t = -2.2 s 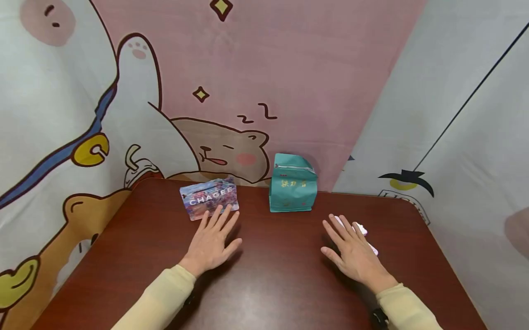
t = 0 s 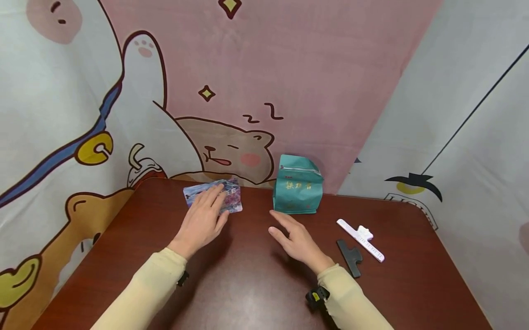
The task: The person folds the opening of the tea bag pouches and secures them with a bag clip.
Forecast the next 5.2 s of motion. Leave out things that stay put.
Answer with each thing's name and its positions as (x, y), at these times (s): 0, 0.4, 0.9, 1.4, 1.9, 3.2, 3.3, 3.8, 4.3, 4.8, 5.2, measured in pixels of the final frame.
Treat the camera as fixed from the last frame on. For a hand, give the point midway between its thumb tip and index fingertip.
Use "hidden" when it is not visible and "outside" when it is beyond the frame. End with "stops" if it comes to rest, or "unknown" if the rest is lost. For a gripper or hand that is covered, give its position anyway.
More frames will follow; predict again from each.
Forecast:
colorful CHAGEE tea pouch: (213, 198) (213, 198) (213, 198) (213, 198) (214, 199) (215, 199) (215, 199) (216, 202) (216, 203) (217, 207) (218, 208)
left hand: (232, 202) (229, 195) (228, 186) (227, 183) (228, 183) (231, 189) (232, 188) (233, 189) (234, 189) (234, 192) (238, 192)
right hand: (275, 221) (267, 217) (264, 207) (258, 200) (252, 197) (244, 187) (244, 186) (243, 190) stops

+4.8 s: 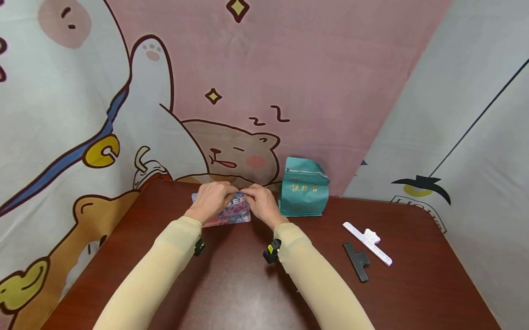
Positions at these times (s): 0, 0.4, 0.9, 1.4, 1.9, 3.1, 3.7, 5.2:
left hand: (240, 194) (243, 194) (242, 197) (239, 197) (239, 198) (241, 198) (239, 200) (231, 207)

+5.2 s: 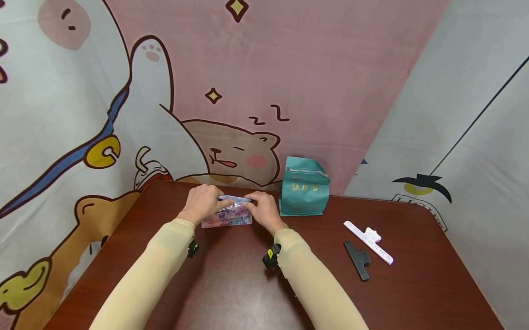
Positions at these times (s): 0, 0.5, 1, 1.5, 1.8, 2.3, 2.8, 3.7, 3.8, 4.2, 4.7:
right hand: (248, 201) (252, 201) (260, 203) (270, 207) (276, 209) (290, 211) (303, 215) (319, 222) (321, 223) (330, 227) (338, 232)

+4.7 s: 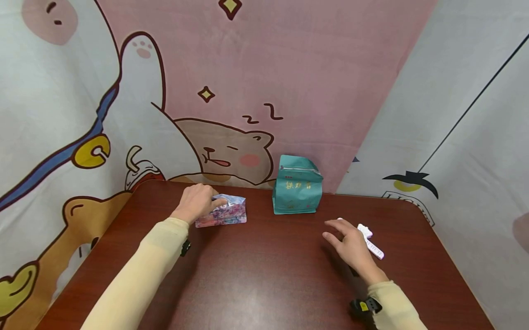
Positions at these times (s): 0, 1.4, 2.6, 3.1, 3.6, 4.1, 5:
black bag clip: (351, 255) (351, 255) (350, 254) (350, 254) (348, 254) (345, 254) (339, 247)
right hand: (331, 229) (355, 242) (361, 252) (361, 253) (358, 252) (354, 247) (347, 243)

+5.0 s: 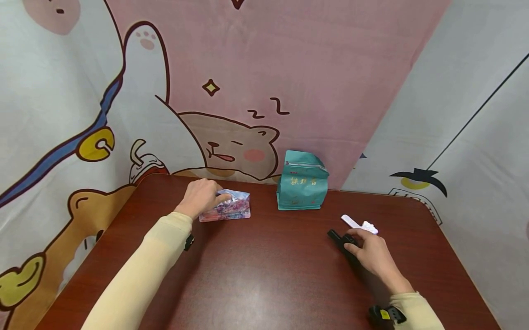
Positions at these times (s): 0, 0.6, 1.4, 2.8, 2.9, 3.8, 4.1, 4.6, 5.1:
black bag clip: (344, 245) (335, 239) (321, 232) (294, 219) (292, 217) (276, 208) (271, 205) (266, 202) (263, 199)
right hand: (352, 241) (344, 237) (331, 229) (303, 216) (300, 215) (282, 205) (277, 203) (273, 201) (270, 197)

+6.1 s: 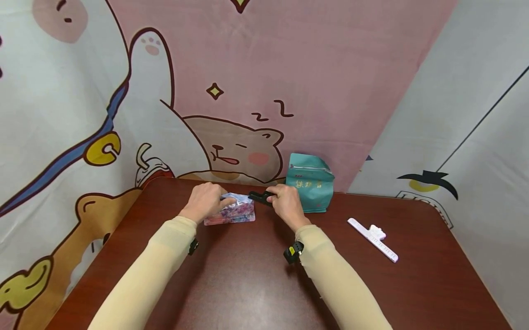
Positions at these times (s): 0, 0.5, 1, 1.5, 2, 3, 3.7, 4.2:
black bag clip: (264, 198) (261, 198) (255, 198) (249, 197) (244, 196) (241, 196) stops
right hand: (272, 194) (270, 192) (265, 192) (259, 190) (253, 190) (253, 188) (251, 189) (248, 190)

